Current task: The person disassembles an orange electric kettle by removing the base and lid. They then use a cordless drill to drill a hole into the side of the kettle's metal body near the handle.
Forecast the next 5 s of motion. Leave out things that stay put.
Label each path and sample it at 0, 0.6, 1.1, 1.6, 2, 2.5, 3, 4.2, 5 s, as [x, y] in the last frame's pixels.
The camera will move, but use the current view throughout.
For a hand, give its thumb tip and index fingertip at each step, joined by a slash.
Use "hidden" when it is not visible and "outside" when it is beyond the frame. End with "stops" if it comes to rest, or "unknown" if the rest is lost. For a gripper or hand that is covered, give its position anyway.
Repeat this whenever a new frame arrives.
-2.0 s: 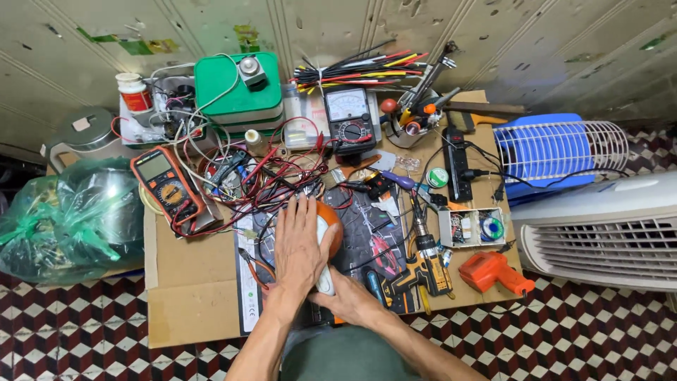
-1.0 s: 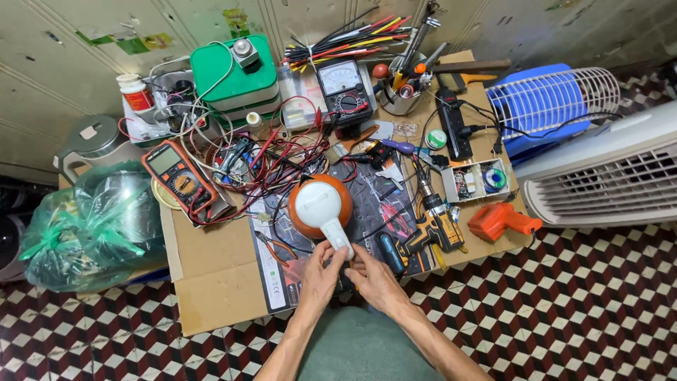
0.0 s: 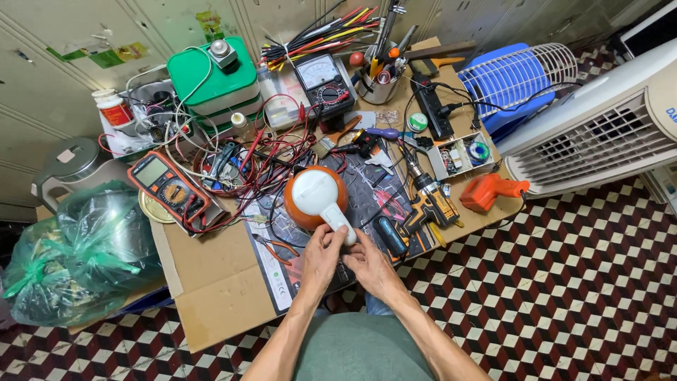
orange electric kettle: [316, 200] [316, 201] [318, 202] [309, 195] [333, 202] [344, 195] [349, 193] [333, 201] [318, 220]
round white kettle lid: [314, 192] [314, 192] [315, 193] [295, 179] hidden hidden hidden [335, 182] [314, 221]
left hand: [343, 230]/[341, 226] [345, 234]/[341, 227] [346, 234]/[342, 229] [343, 224]/[339, 216] [263, 205]/[285, 198] [280, 229]/[297, 230] [329, 204]/[307, 186] [344, 239]/[332, 237] [351, 228]/[351, 219]
right hand: [344, 258]/[350, 231] [344, 260]/[349, 233] [344, 260]/[348, 234] [359, 267]/[358, 257] [406, 225]/[397, 221] [374, 208]/[392, 182] [372, 206]/[382, 180] [382, 228]/[375, 219] [351, 200]/[339, 194]

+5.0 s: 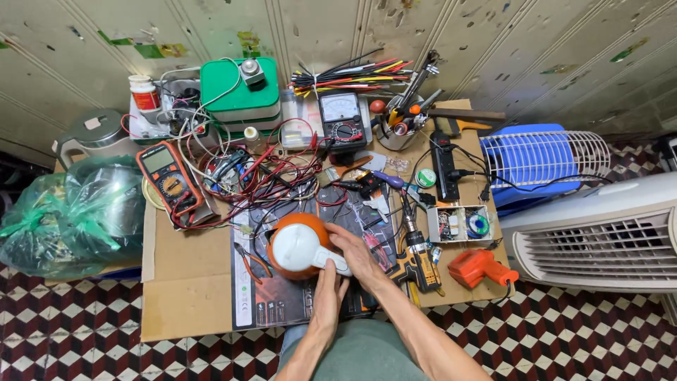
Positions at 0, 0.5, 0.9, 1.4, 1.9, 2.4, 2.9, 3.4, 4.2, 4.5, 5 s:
orange electric kettle: [299, 247] [309, 229] [315, 228] [309, 232] [303, 234] [315, 232] [312, 225] [247, 245] [312, 248] [332, 241] [323, 213]
round white kettle lid: [295, 247] [301, 236] [312, 239] [310, 247] [311, 238] [318, 238] [296, 223] [216, 260] [299, 264] [326, 257] [317, 229]
left hand: [327, 263]/[333, 252] [323, 257]/[292, 213] [341, 256]/[302, 214] [335, 256]/[291, 225] [332, 255]/[301, 218] [321, 261]/[283, 231] [316, 245]/[285, 201] [250, 270]/[194, 239] [319, 283]/[284, 230] [343, 275]/[312, 224] [334, 246]/[302, 203]
right hand: [335, 236]/[327, 226] [397, 200]/[401, 189] [410, 149]/[412, 144] [407, 116]/[410, 95] [387, 114]/[385, 99] [397, 134]/[406, 112] [439, 249]/[440, 245] [347, 278]/[345, 273] [378, 210]/[375, 204] [438, 196]/[438, 195] [425, 187]/[422, 166]

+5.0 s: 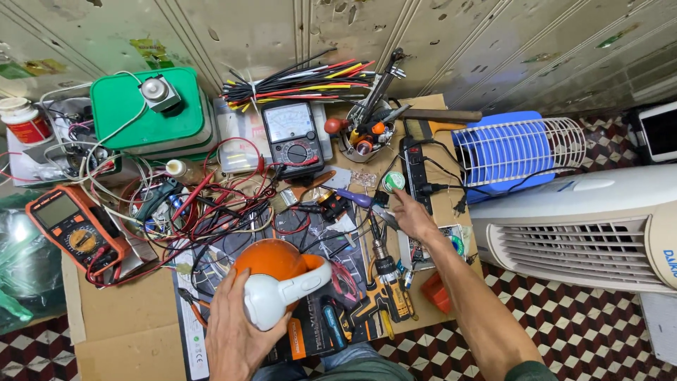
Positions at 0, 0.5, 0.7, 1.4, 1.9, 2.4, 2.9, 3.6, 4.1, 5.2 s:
orange electric kettle: [271, 277] [273, 280] [274, 279] [253, 300] [242, 301] [240, 301] [238, 300] [232, 305] [227, 301] [226, 300]
round white kettle lid: [262, 301] [264, 303] [265, 302] [247, 308] [244, 304] [243, 303] [242, 302] [239, 307] stops
orange-handled knife: hidden hidden hidden [383, 297] [317, 350] [326, 369] [333, 355] [320, 362] [306, 374] [283, 356]
left hand: [286, 317]/[242, 271] [287, 318]/[243, 268] [288, 318]/[243, 267] [257, 337]/[241, 275] [261, 338]/[245, 270] [259, 339]/[245, 271] [257, 337]/[245, 270] [243, 339]/[245, 282] [238, 338]/[247, 291] [238, 336]/[250, 289]
right hand: [395, 214]/[391, 188] [405, 221]/[399, 216] [402, 217]/[400, 217] [376, 258]/[368, 251] [305, 343]/[307, 334] [297, 344]/[297, 332] [309, 343]/[306, 335] [309, 346]/[303, 320] [294, 350]/[295, 322] [272, 339]/[281, 340]

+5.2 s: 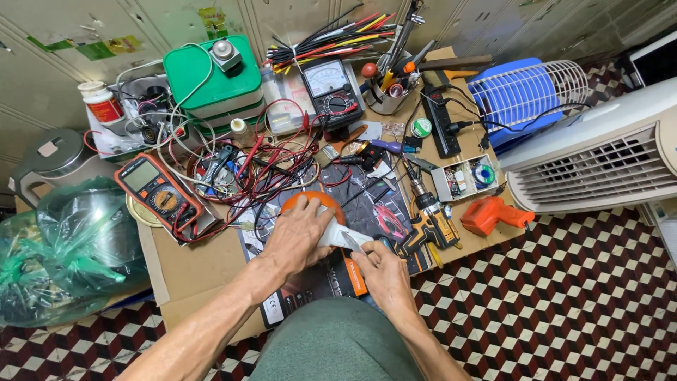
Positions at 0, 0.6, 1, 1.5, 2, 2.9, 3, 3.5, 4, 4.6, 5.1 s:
orange-handled knife: [370, 265] [397, 264] [403, 256] [404, 254] [402, 254] [378, 255] [380, 255] [388, 260] [391, 256] [373, 260] [382, 261]
right hand: [356, 255]/[362, 258] [371, 245]/[371, 242] [367, 241]/[369, 241] [366, 242]/[368, 244] [364, 240]/[367, 241] [355, 250]/[358, 258] [357, 248]/[359, 254] [363, 254]/[368, 260] [364, 242]/[368, 248] [351, 253]/[358, 263] [358, 255]/[362, 252]

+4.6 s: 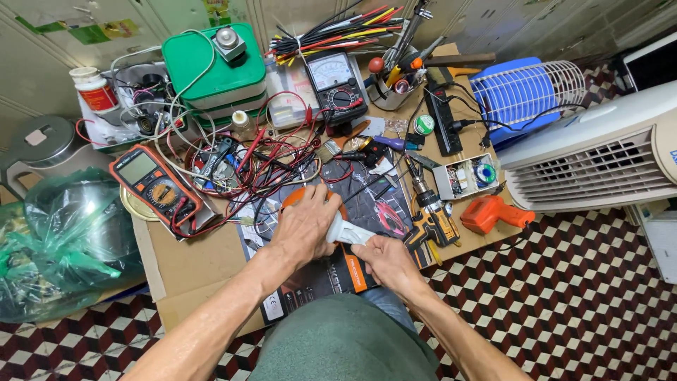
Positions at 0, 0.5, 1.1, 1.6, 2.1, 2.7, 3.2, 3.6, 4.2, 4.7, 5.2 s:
orange electric kettle: [314, 216] [319, 215] [312, 216] [312, 216] [312, 216] [312, 216] [312, 216] [317, 218] [312, 226] [307, 230] [298, 232]
round white kettle lid: [327, 224] [333, 222] [350, 205] [385, 210] [375, 185] [376, 183] [372, 184] [339, 177] stops
orange-handled knife: [379, 257] [387, 258] [410, 263] [429, 240] [408, 209] [404, 218] [401, 219] [400, 214] [387, 214] stops
left hand: [329, 248]/[335, 206] [332, 238]/[335, 202] [327, 176]/[365, 186] [354, 191]/[375, 201] [326, 287]/[326, 277] [299, 275]/[301, 266] [298, 271]/[301, 264] [302, 257]/[288, 245] [306, 242]/[283, 219] [289, 238]/[276, 221] [272, 241]/[265, 224]
right hand: [356, 249]/[363, 260] [364, 252]/[367, 249] [406, 212]/[389, 211] [398, 206]/[394, 204] [388, 181]/[390, 184] [390, 182]/[394, 192] [387, 181]/[390, 192] [381, 186]/[379, 187] [364, 232]/[359, 233] [356, 240]/[350, 238] [340, 250]/[335, 245]

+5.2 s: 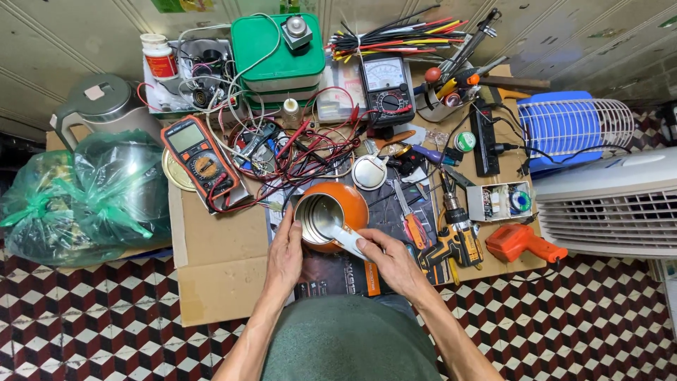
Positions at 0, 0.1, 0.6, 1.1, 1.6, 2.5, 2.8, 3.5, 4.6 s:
orange electric kettle: [330, 217] [330, 217] [330, 218] [337, 217] [369, 218] hidden hidden hidden [645, 199]
left hand: [296, 222]/[290, 203] [295, 222]/[290, 203] [296, 224]/[290, 204] [305, 227]/[296, 207] [310, 215]/[309, 188] [554, 239]/[554, 228] outside outside outside
right hand: [361, 242]/[356, 236] [360, 244]/[355, 238] [361, 246]/[355, 237] [370, 246]/[363, 239] [360, 264]/[371, 244] [604, 258]/[588, 247] outside outside outside

